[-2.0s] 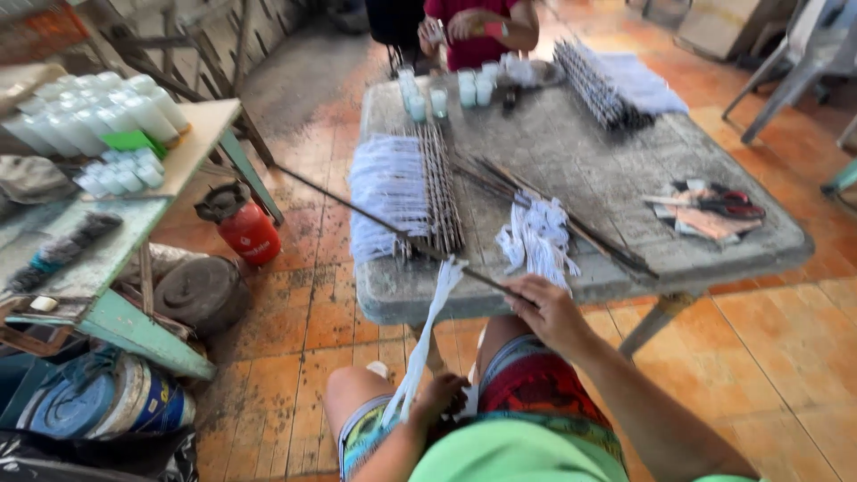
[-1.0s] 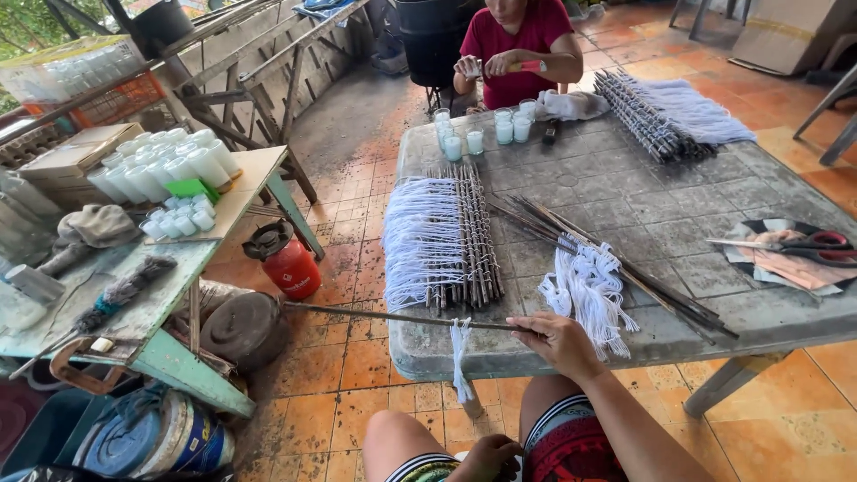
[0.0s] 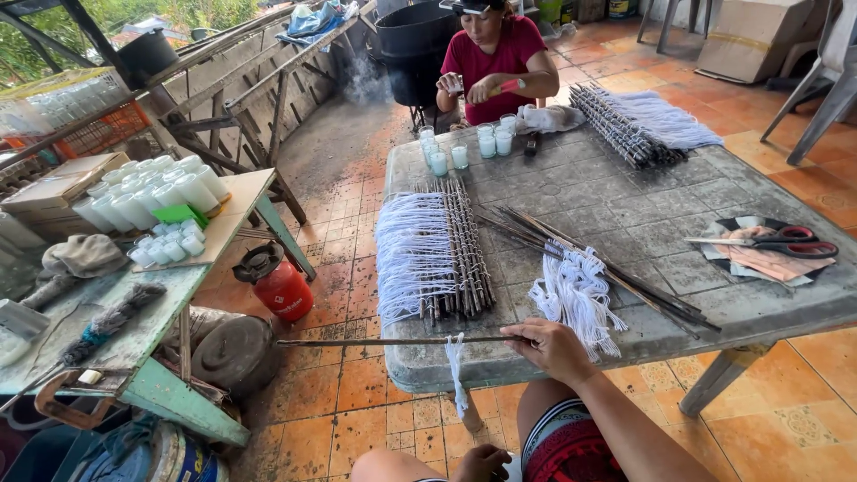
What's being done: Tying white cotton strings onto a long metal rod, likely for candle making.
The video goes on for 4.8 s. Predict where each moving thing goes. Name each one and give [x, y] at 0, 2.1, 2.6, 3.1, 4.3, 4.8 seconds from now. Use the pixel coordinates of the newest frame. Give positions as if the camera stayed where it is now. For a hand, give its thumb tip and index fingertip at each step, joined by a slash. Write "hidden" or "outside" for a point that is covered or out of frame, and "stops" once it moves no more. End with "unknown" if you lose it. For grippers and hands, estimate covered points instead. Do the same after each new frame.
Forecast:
long thin metal rod: [404, 341] outside outside [381, 438] [389, 339] [365, 405]
small bunch of white cotton strings: [457, 372] outside outside outside [502, 449] outside
left hand: [505, 450]/[510, 460] outside [417, 469]/[476, 469] [423, 413]/[473, 420] [499, 460]/[496, 452] [377, 424]/[379, 425]

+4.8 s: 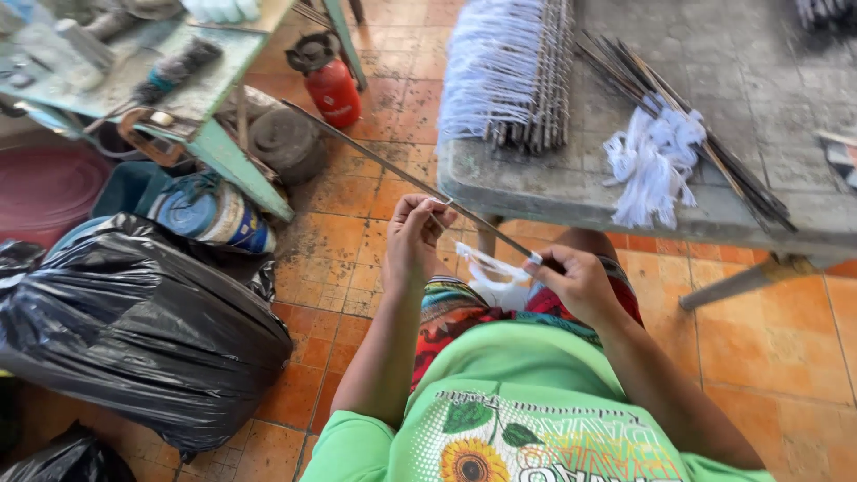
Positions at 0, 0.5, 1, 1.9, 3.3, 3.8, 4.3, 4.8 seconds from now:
long thin metal rod: [420, 185] [425, 204] [426, 207] [436, 152] [431, 163] [449, 150] [428, 183] [426, 194]
small bunch of white cotton strings: [502, 274] [515, 299] [517, 302] [526, 279] [519, 271] [528, 271] [511, 289] [511, 296]
left hand: [427, 205]/[428, 206] [355, 177]/[356, 178] [319, 159]/[319, 158] [531, 264]/[530, 254] [506, 269]/[506, 252] [525, 268]/[521, 259] [390, 178]/[390, 182] [342, 163]/[343, 165]
right hand: [525, 267]/[524, 263] [527, 277]/[523, 275] [523, 278]/[521, 277] [537, 256]/[534, 257] [528, 271]/[525, 266] [531, 259]/[530, 256] [529, 280]/[527, 279] [528, 283]/[524, 281]

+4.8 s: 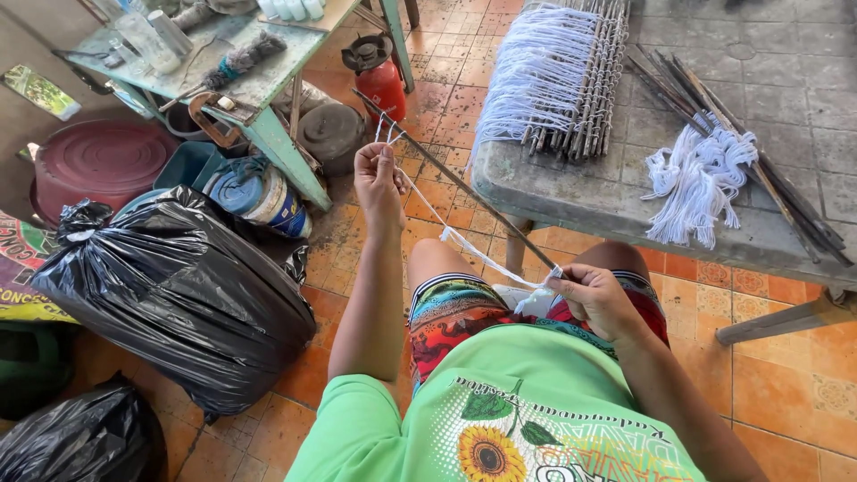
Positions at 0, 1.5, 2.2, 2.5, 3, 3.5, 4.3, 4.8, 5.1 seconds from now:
long thin metal rod: [461, 185] [485, 152] [472, 155] [472, 154] [457, 185] [451, 195] [484, 150] [454, 176] [452, 185]
small bunch of white cotton strings: [533, 292] [546, 279] [544, 282] [547, 276] [531, 295] [519, 296] [553, 271] [530, 289] [527, 297]
left hand: [385, 148]/[385, 150] [535, 262]/[535, 261] [539, 273]/[538, 270] [543, 275]/[540, 259] [446, 192]/[458, 197] [399, 170]/[407, 174] [555, 282]/[551, 257] [439, 183]/[443, 188] [401, 168]/[404, 171]
right hand: [552, 282]/[548, 280] [554, 264]/[552, 262] [552, 268]/[549, 268] [552, 266]/[550, 266] [544, 278]/[546, 284] [540, 283]/[541, 289] [553, 262]/[550, 261] [542, 279]/[542, 279] [540, 282]/[536, 277]

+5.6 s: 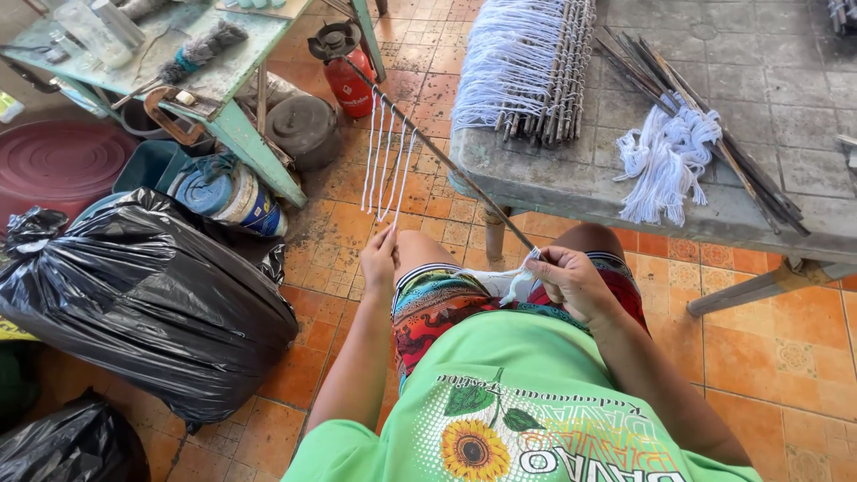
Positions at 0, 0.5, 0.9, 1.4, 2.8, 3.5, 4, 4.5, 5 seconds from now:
long thin metal rod: [445, 161] [447, 138] [455, 137] [440, 152] [454, 132] [430, 170] [445, 139] [436, 144] [452, 140]
small bunch of white cotton strings: [520, 281] [527, 257] [528, 256] [517, 271] [517, 262] [512, 284] [516, 279] [524, 255] [528, 257]
left hand: [393, 231]/[395, 226] [516, 258]/[523, 244] [518, 256]/[519, 249] [499, 242]/[502, 240] [509, 258]/[511, 243] [406, 170]/[408, 175] [408, 232]/[411, 225] [503, 248]/[516, 234] [527, 264]/[527, 251]
right hand: [528, 262]/[527, 264] [530, 253]/[525, 248] [532, 252]/[528, 246] [518, 259]/[519, 261] [528, 252]/[526, 252] [517, 268]/[517, 268] [527, 256]/[527, 261] [522, 254]/[517, 239] [527, 248]/[523, 249]

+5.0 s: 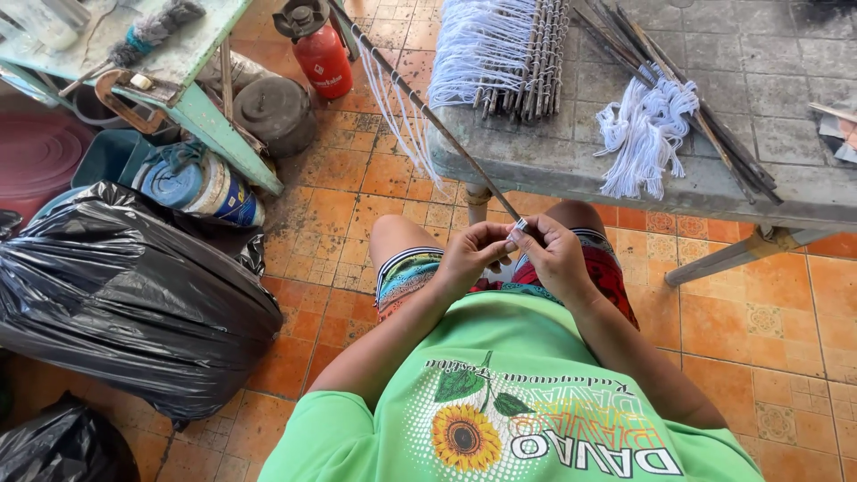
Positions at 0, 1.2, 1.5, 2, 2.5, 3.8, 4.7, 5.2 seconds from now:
long thin metal rod: [431, 118] [432, 135] [519, 64] [463, 120] [472, 104] [467, 113] [435, 117] [463, 117]
small bunch of white cotton strings: [514, 237] [479, 246] [537, 257] [536, 259] [562, 258] [532, 248] [499, 255] [518, 261]
left hand: [513, 244]/[513, 231] [411, 173]/[420, 174] [430, 258]/[426, 278] [498, 287]/[497, 290] [503, 316]/[499, 313] [531, 240]/[530, 234] [443, 166]/[444, 167] [410, 246]/[413, 246]
right hand: [513, 228]/[509, 229] [515, 241]/[515, 246] [574, 210]/[570, 215] [550, 238]/[547, 242] [561, 245]/[556, 248] [544, 235]/[542, 234] [533, 244]/[533, 250] [536, 234]/[537, 242]

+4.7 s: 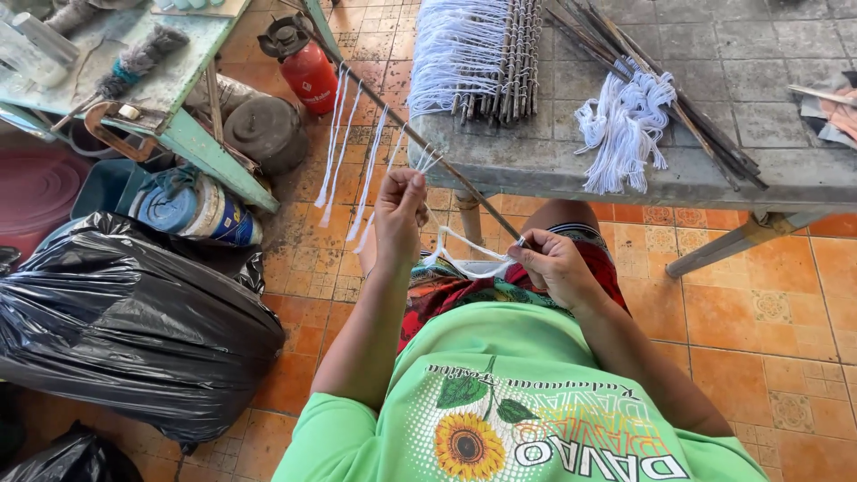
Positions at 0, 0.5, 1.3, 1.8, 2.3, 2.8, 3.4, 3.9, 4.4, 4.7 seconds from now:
long thin metal rod: [406, 129] [433, 127] [410, 126] [407, 144] [426, 124] [423, 125] [396, 141] [410, 132] [407, 131] [397, 145]
small bunch of white cotton strings: [479, 261] [499, 265] [510, 248] [476, 253] [486, 275] [507, 252] [488, 249] [471, 250] [499, 259] [507, 244]
left hand: [417, 176]/[418, 177] [395, 257]/[398, 257] [505, 255]/[506, 247] [418, 181]/[423, 187] [397, 286]/[400, 283] [490, 241]/[504, 239] [459, 212]/[462, 214] [410, 228]/[413, 224] [478, 254]/[482, 238] [493, 237]/[494, 235]
right hand: [514, 248]/[515, 253] [515, 238]/[517, 246] [507, 246]/[509, 254] [506, 251]/[508, 257] [523, 239]/[507, 237] [516, 234]/[510, 224] [501, 246]/[503, 251] [512, 240]/[513, 246] [506, 241]/[507, 246] [505, 250]/[506, 252]

